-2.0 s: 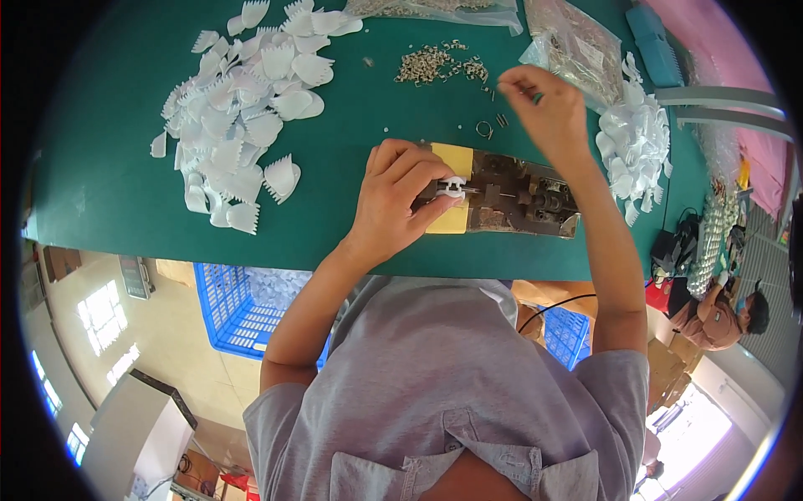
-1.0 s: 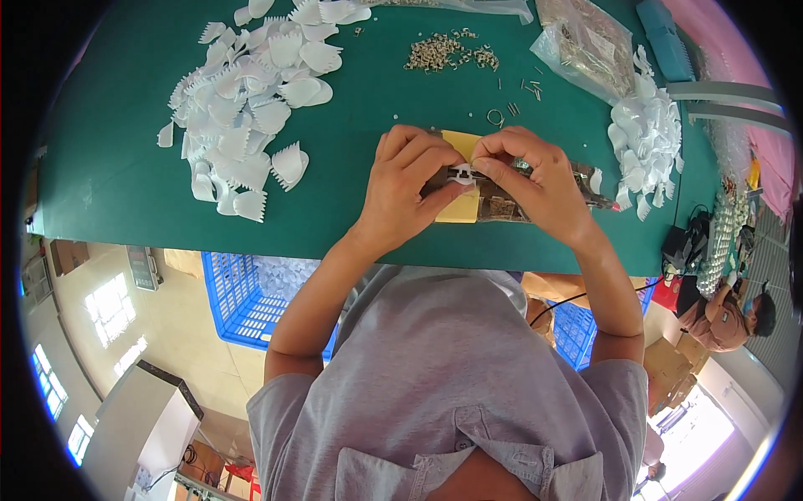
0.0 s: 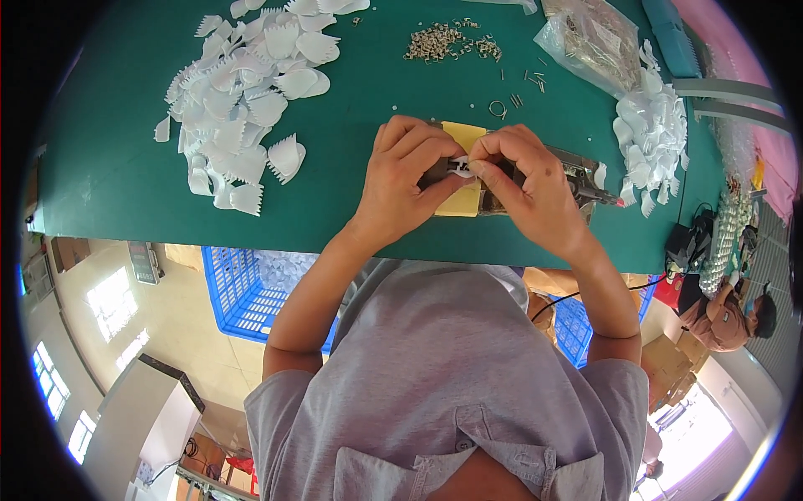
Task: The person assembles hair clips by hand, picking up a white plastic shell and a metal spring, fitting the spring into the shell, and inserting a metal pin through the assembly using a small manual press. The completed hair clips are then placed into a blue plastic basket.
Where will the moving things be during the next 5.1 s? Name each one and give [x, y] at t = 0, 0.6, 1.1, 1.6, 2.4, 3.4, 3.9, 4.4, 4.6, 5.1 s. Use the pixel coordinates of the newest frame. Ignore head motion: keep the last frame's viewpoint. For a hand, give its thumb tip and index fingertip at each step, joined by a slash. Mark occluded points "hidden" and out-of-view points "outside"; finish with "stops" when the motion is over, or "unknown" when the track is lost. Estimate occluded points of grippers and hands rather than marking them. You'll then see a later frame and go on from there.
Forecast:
red-handled press lever: [610, 199] [610, 199] [629, 205] [642, 210] [627, 200] [615, 202] stops
white toothed clip shell: [286, 159] [286, 159] [286, 159] [286, 159] [286, 159] [314, 102] [448, 214] [454, 194] [467, 193] [464, 181]
left hand: [459, 175]/[452, 156] [455, 178]/[452, 158] [461, 175]/[455, 155] [466, 177]/[458, 158] [262, 253]/[250, 227] [297, 109]/[288, 124] [441, 228]/[445, 196] [437, 198]/[454, 187] [448, 193]/[462, 187] [446, 185]/[461, 172]
right hand: [478, 166]/[482, 160] [474, 168]/[479, 164] [543, 143]/[548, 128] [681, 197]/[667, 189] [658, 183]/[647, 174] [541, 90]/[546, 90] [521, 119]/[515, 107] [507, 127]/[502, 113] [507, 129]/[498, 116] [511, 132]/[500, 119]

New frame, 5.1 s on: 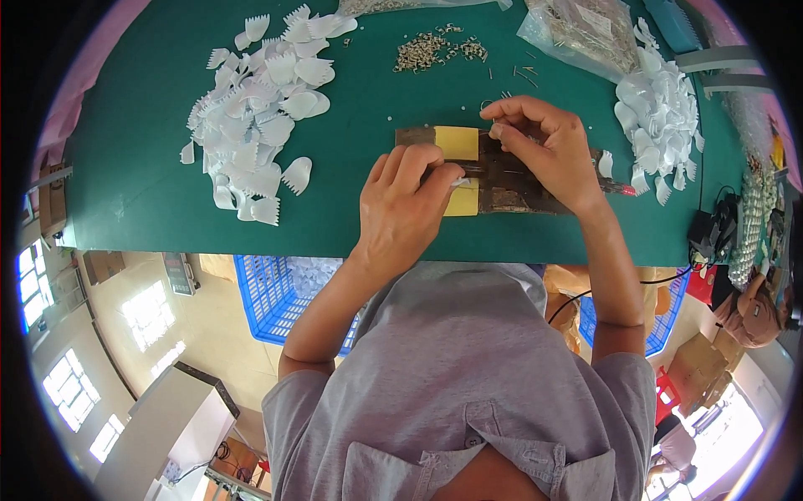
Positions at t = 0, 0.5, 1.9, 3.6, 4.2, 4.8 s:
right hand: [502, 129]/[490, 118] [490, 158]/[486, 145] [481, 177]/[483, 163] [487, 65]/[494, 60] [478, 79]/[480, 74] [631, 153]/[641, 144]

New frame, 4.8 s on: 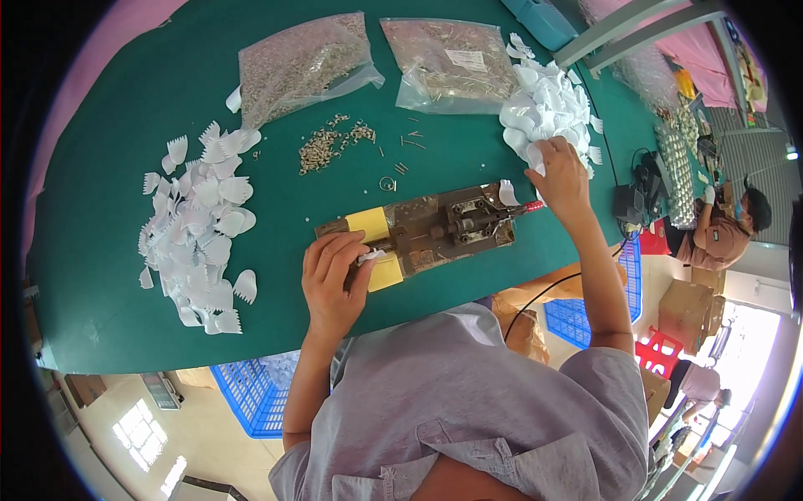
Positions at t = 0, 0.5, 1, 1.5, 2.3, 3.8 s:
white toothed clip shell: hidden [461, 128] [431, 144] [371, 219] [369, 242] [369, 241]
white toothed clip shell: hidden [446, 118] [407, 124] stops
left hand: [367, 261]/[362, 249] [368, 258]/[362, 247] [369, 259]/[364, 247] [372, 255]/[351, 227] stops
right hand: [533, 167]/[540, 155] [474, 128]/[471, 122] [450, 142]/[447, 131] [389, 214]/[365, 197] [381, 241]/[376, 237] [380, 240]/[379, 238]

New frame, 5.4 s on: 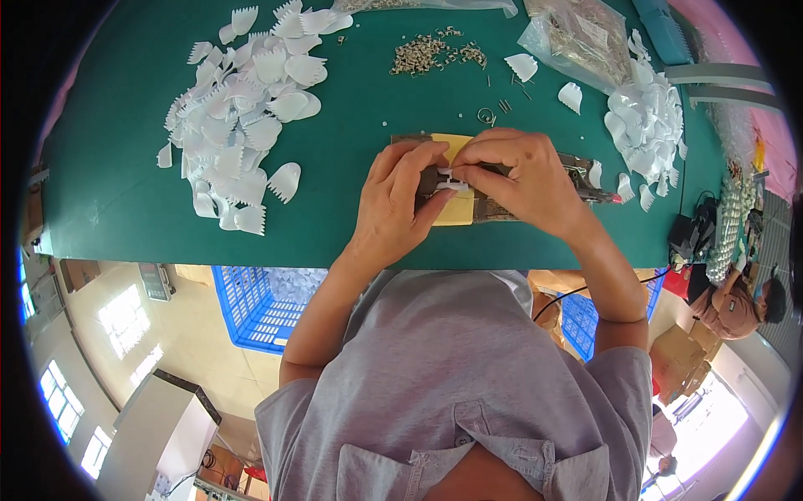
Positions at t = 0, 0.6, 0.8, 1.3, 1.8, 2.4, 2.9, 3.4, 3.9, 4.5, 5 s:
red-handled press lever: [609, 197] [609, 197] [609, 197] [609, 197] [609, 197] [609, 197] [609, 197] [609, 197] [609, 197] [611, 198] [643, 209]
left hand: [442, 190]/[443, 146] [443, 192]/[453, 167] unknown
right hand: [465, 172]/[459, 165] [514, 109]/[514, 108] [512, 107]/[517, 109] [514, 90]/[516, 85] [462, 64]/[466, 57] [464, 171]/[466, 164] [463, 178]/[467, 175] [465, 176]/[469, 171] [466, 179]/[470, 177] [621, 188]/[618, 179] [685, 184]/[671, 188]

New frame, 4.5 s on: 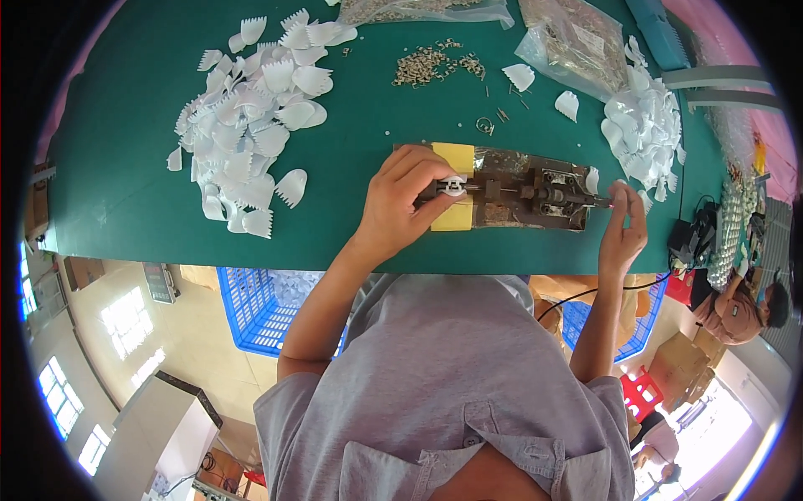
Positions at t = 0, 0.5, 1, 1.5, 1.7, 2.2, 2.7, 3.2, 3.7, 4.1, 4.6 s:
red-handled press lever: [609, 203] [639, 211] [627, 208] [623, 207] [610, 200] [606, 205] stops
white toothed clip shell: [291, 188] [291, 188] [291, 188] [297, 183] [287, 183] [454, 198] stops
white toothed clip shell: [519, 76] [519, 76] [519, 76] [519, 76] [519, 76] [516, 77] [470, 135] [457, 172] [452, 172] [448, 166] [445, 170]
left hand: [454, 194]/[451, 177] [452, 191]/[449, 177] [450, 195]/[448, 181] [307, 192]/[291, 173] [290, 191]/[282, 180] [444, 202]/[451, 194] [440, 194]/[447, 163] [439, 200]/[441, 141] [444, 200]/[446, 142] [444, 197]/[434, 134] [448, 198]/[437, 135]
right hand: [619, 193]/[615, 184] [681, 186]/[667, 190] [662, 184]/[648, 182] [646, 182]/[633, 181] [640, 177]/[628, 172] [519, 77]/[532, 73] [484, 136]/[481, 126] [474, 180]/[464, 164] [469, 178]/[463, 168] [475, 175]/[461, 157] [458, 173]/[456, 167]

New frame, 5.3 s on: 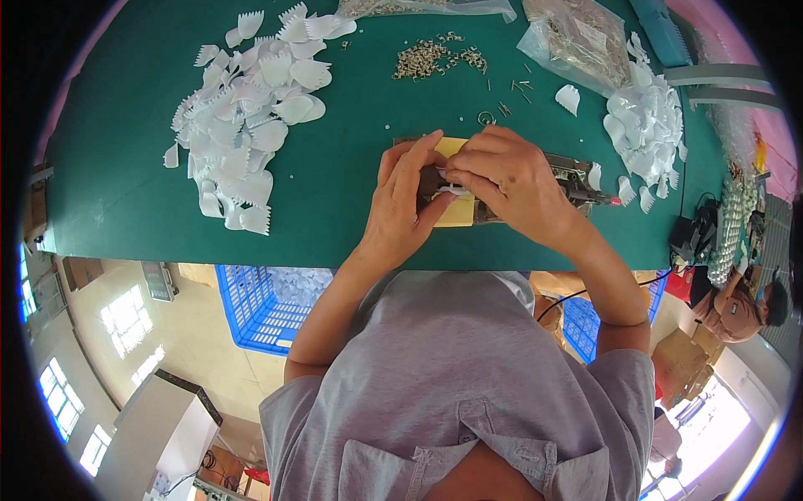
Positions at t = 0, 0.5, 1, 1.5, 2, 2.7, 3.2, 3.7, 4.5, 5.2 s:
left hand: [444, 194]/[438, 132] [444, 194]/[442, 134] [445, 196]/[450, 153] [444, 195]/[449, 167] stops
right hand: [456, 181]/[455, 176] [455, 183]/[455, 176] [470, 194]/[476, 172] [468, 192]/[473, 179] [466, 192]/[471, 184] [483, 90]/[496, 86] [476, 180]/[480, 171] [460, 75]/[460, 69] [460, 111]/[461, 104] [463, 178]/[467, 172]

